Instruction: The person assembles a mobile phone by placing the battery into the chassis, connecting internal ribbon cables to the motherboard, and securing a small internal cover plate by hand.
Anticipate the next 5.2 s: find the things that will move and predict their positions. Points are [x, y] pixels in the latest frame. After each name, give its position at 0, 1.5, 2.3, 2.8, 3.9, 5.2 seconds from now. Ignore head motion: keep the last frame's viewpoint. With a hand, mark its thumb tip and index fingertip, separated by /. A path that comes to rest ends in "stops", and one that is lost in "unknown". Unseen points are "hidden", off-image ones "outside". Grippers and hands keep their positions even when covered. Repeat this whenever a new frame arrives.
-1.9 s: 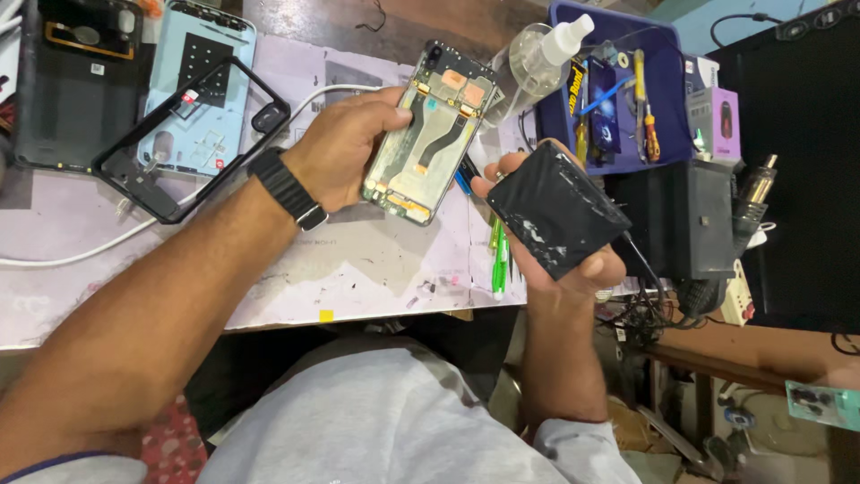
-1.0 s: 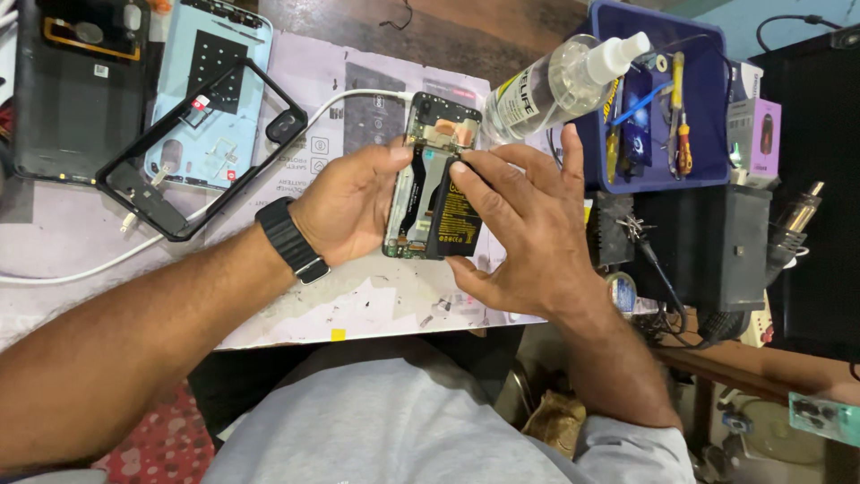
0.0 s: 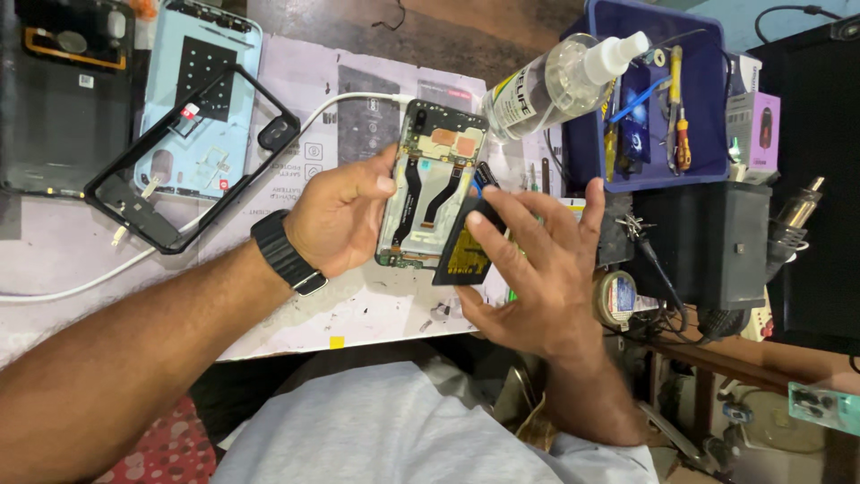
open phone chassis: [431, 186] [411, 174] [411, 189] [403, 193] [388, 202] [390, 206]
black phone battery: [469, 239] [417, 267] stops
left hand: [389, 183]/[448, 149] [399, 178]/[419, 149] [420, 183]/[421, 156] [414, 187]/[421, 159] [405, 181]/[401, 162] [397, 184]/[389, 145]
right hand: [457, 275]/[473, 216] [450, 204]/[454, 165] [445, 190]/[436, 173] [441, 185]/[431, 179] [425, 190]/[416, 187] [425, 188]/[416, 187]

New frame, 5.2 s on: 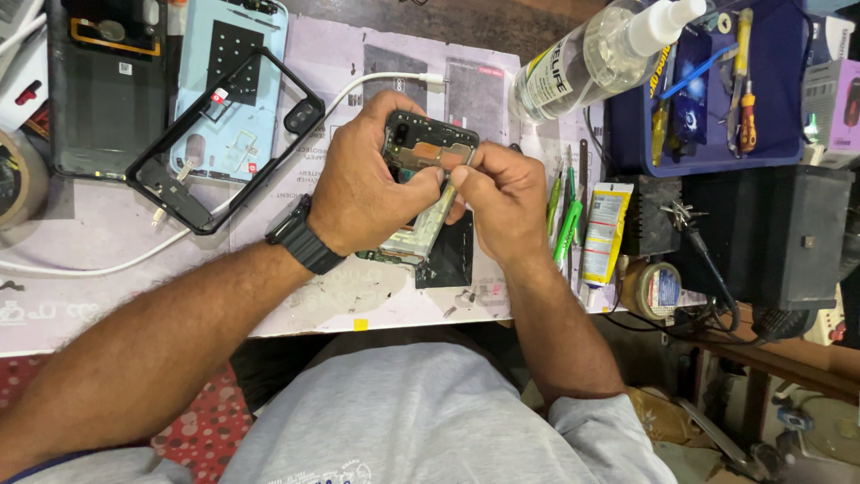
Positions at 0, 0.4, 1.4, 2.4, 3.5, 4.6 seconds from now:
open phone chassis: [421, 191] [421, 191] [419, 196] [418, 195] [436, 168] [423, 174]
right hand: [458, 172]/[448, 172] [451, 176]/[448, 181] [449, 178]/[447, 185] [448, 178]/[449, 189] [462, 173]/[475, 153] [453, 174]/[462, 155]

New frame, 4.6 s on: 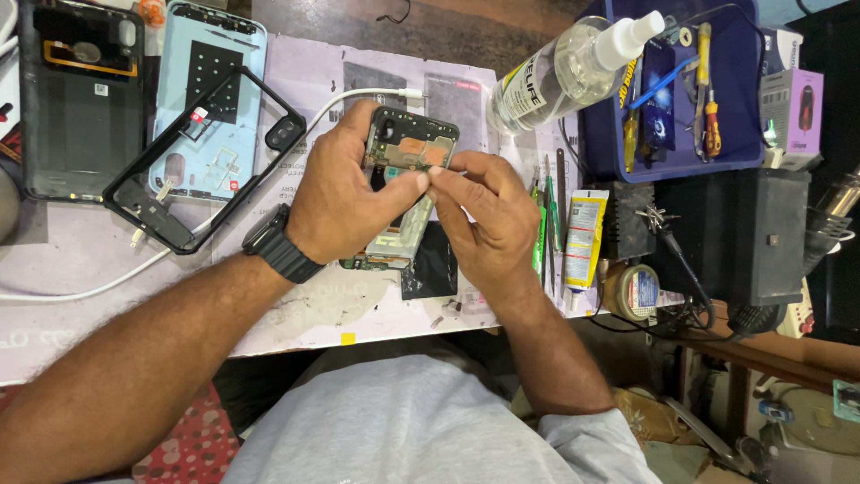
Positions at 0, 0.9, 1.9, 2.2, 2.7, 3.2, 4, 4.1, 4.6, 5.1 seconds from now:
open phone chassis: [400, 188] [398, 194] [399, 204] [398, 204] [399, 205] [398, 206] [399, 199] [399, 198] [401, 197] [410, 196]
left hand: [419, 175]/[401, 139] [418, 164]/[397, 142] [416, 176]/[395, 141] [419, 179]/[391, 136] [420, 180]/[391, 136] [418, 183]/[393, 139] [405, 175]/[386, 126] [404, 173]/[386, 123] [406, 180]/[386, 129] [410, 197]/[394, 139]
right hand: [430, 188]/[438, 169] [436, 175]/[458, 158] [432, 184]/[462, 155] [433, 185]/[460, 150] [430, 185]/[462, 145] [430, 185]/[459, 148] [439, 197]/[453, 175] [437, 197]/[442, 182] [427, 199]/[443, 185] [433, 203]/[445, 197]

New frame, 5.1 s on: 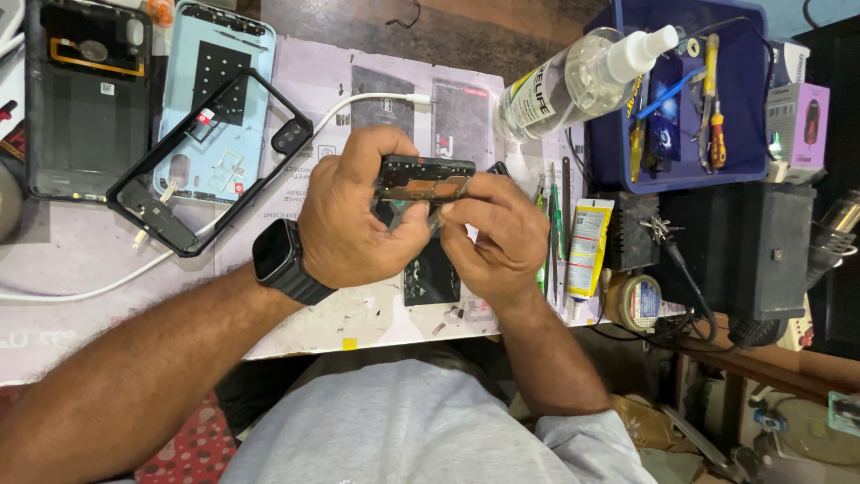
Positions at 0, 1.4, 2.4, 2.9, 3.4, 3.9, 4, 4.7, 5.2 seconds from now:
left hand: [418, 205]/[404, 147] [424, 194]/[399, 141] [423, 191]/[398, 137] [425, 196]/[398, 138] [412, 188]/[400, 137] [423, 194]/[400, 135] stops
right hand: [440, 211]/[453, 206] [447, 199]/[475, 174] [438, 195]/[470, 159] [439, 193]/[467, 155] stops

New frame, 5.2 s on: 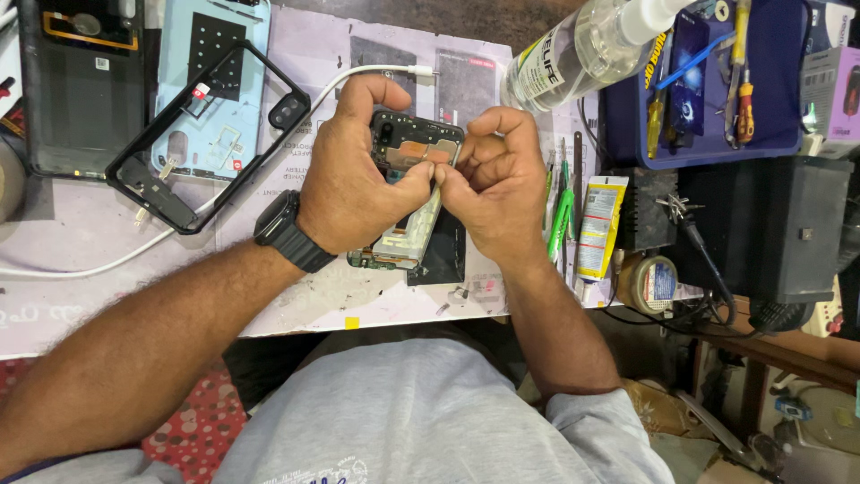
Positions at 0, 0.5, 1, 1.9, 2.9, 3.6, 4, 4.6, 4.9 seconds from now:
open phone chassis: [407, 190] [408, 187] [411, 191] [408, 187] [429, 170] [441, 180] [436, 187] stops
left hand: [424, 164]/[401, 102] [401, 153]/[398, 92] [395, 158]/[403, 102] [425, 168]/[403, 115] [415, 161]/[426, 125] [420, 162]/[426, 147] [418, 154]/[413, 147] [414, 154]/[426, 141] [417, 162]/[419, 147]
right hand: [443, 168]/[475, 126] [439, 168]/[473, 128] [438, 173]/[473, 126] [442, 173]/[468, 123] [464, 152]/[492, 92] [443, 148]/[468, 96] [439, 155]/[456, 105] [436, 162]/[451, 114] [437, 165]/[450, 112]

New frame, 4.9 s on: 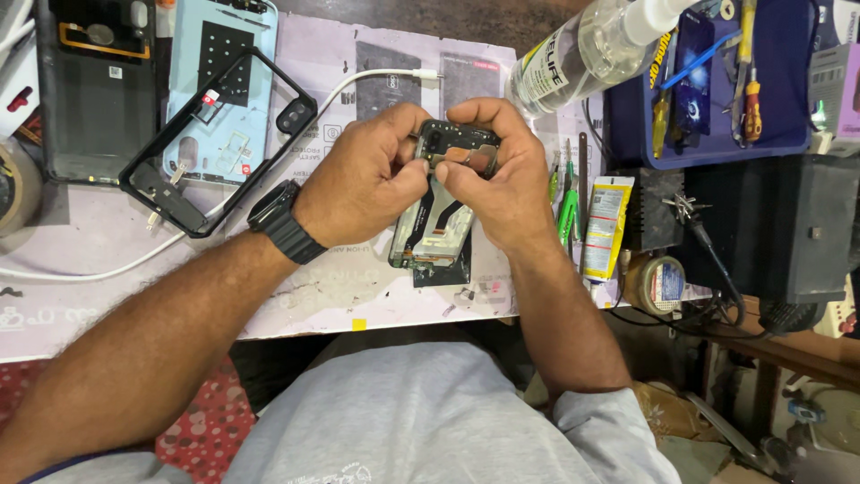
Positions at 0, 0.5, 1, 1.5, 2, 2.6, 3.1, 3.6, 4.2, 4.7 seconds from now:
left hand: [423, 167]/[425, 152] [424, 163]/[414, 153] [423, 161]/[424, 150] [425, 163]/[419, 151] [424, 166]/[418, 151] [424, 171]/[420, 155] [422, 155]/[426, 137] [422, 154]/[428, 132] [423, 160]/[417, 146] [421, 161]/[416, 150]
right hand: [443, 169]/[456, 116] [442, 167]/[460, 117] [443, 169]/[461, 119] [438, 166]/[457, 121] [436, 169]/[454, 122] [435, 171]/[454, 122] [436, 158]/[471, 101] [437, 156]/[469, 102] [435, 159]/[460, 111] [432, 159]/[459, 116]

